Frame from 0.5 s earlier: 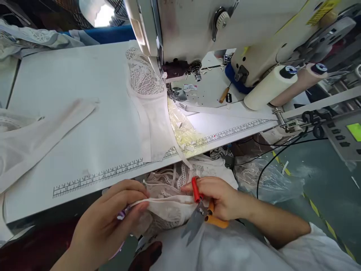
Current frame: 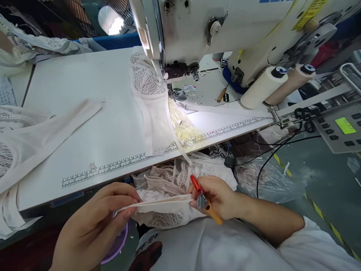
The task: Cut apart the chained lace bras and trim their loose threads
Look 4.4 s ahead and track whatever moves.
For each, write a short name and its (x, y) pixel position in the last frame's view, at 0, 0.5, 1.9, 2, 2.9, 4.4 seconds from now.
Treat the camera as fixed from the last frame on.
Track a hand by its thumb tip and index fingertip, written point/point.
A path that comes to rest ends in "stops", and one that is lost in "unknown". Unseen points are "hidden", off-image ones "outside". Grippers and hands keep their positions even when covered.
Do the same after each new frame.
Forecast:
pale lace bra piece: (165, 212) (170, 231) (154, 225) (156, 225) (156, 249) (167, 236)
left hand: (129, 203)/(140, 210) (127, 229)/(142, 237) (113, 239)/(129, 247) (111, 239)/(129, 244) (127, 242)/(108, 250) (146, 225)/(147, 210)

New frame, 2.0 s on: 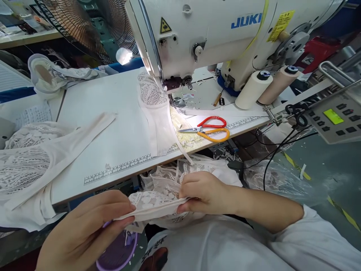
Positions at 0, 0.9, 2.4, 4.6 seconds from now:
pale lace bra piece: (158, 207) (158, 228) (168, 221) (174, 213)
left hand: (122, 214)/(135, 215) (135, 220)/(120, 224) (150, 209)/(150, 197) (125, 202)/(120, 201)
right hand: (175, 214)/(183, 205) (184, 212)/(181, 216) (189, 207)/(191, 210) (226, 174)/(220, 168)

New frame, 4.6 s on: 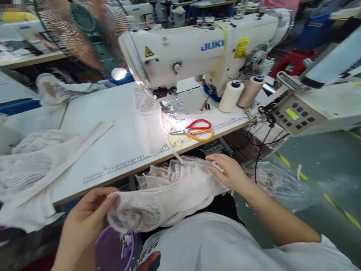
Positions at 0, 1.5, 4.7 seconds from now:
pale lace bra piece: (161, 203) (182, 195) (162, 207)
pale lace bra piece: (148, 117) (148, 117) (120, 227)
right hand: (209, 169)/(204, 164) (231, 169)/(231, 168) (135, 169)/(140, 170)

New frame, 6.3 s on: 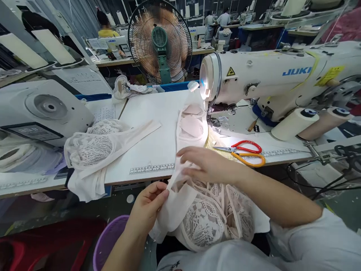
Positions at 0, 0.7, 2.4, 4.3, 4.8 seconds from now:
red and orange handled scissors: (241, 152) (252, 171) (212, 208) (270, 250) (270, 254)
pale lace bra piece: (172, 207) (165, 215) (190, 237) (192, 221) (191, 222)
left hand: (170, 190)/(168, 192) (166, 195)/(166, 195) (181, 221)/(179, 204) (192, 253)/(188, 270) unknown
right hand: (185, 168)/(186, 166) (240, 178)/(239, 172) (200, 225)/(202, 211) (265, 232)/(259, 233) (264, 235)/(262, 241)

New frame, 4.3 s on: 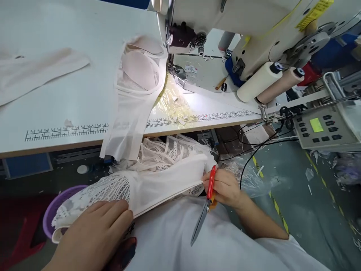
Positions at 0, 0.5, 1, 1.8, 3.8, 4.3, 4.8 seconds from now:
red and orange handled scissors: (208, 202) (207, 204) (250, 179) (233, 172) (135, 175) (154, 187) (165, 202)
pale lace bra piece: (133, 192) (133, 192) (140, 218) (150, 184) (144, 202) (119, 210) (113, 231)
right hand: (208, 186)/(202, 188) (206, 188)/(204, 193) (225, 189)/(233, 188) (221, 162)/(224, 167) (144, 183)/(149, 179) (148, 192)/(164, 187) (154, 207)/(175, 196)

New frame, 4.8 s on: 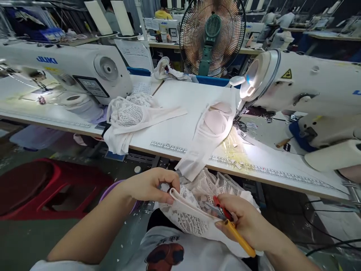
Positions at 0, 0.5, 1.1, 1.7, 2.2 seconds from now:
red and orange handled scissors: (227, 222) (231, 220) (230, 212) (221, 208) (237, 147)
pale lace bra piece: (192, 218) (195, 219) (199, 219) (191, 211) (138, 123)
left hand: (177, 204)/(176, 199) (183, 193)/(183, 193) (183, 188)/(191, 195) (178, 183)/(183, 186) (140, 83)/(132, 89)
right hand: (216, 221)/(236, 222) (219, 221)/(230, 221) (218, 230)/(239, 216) (211, 234)/(233, 214) (225, 148)/(239, 153)

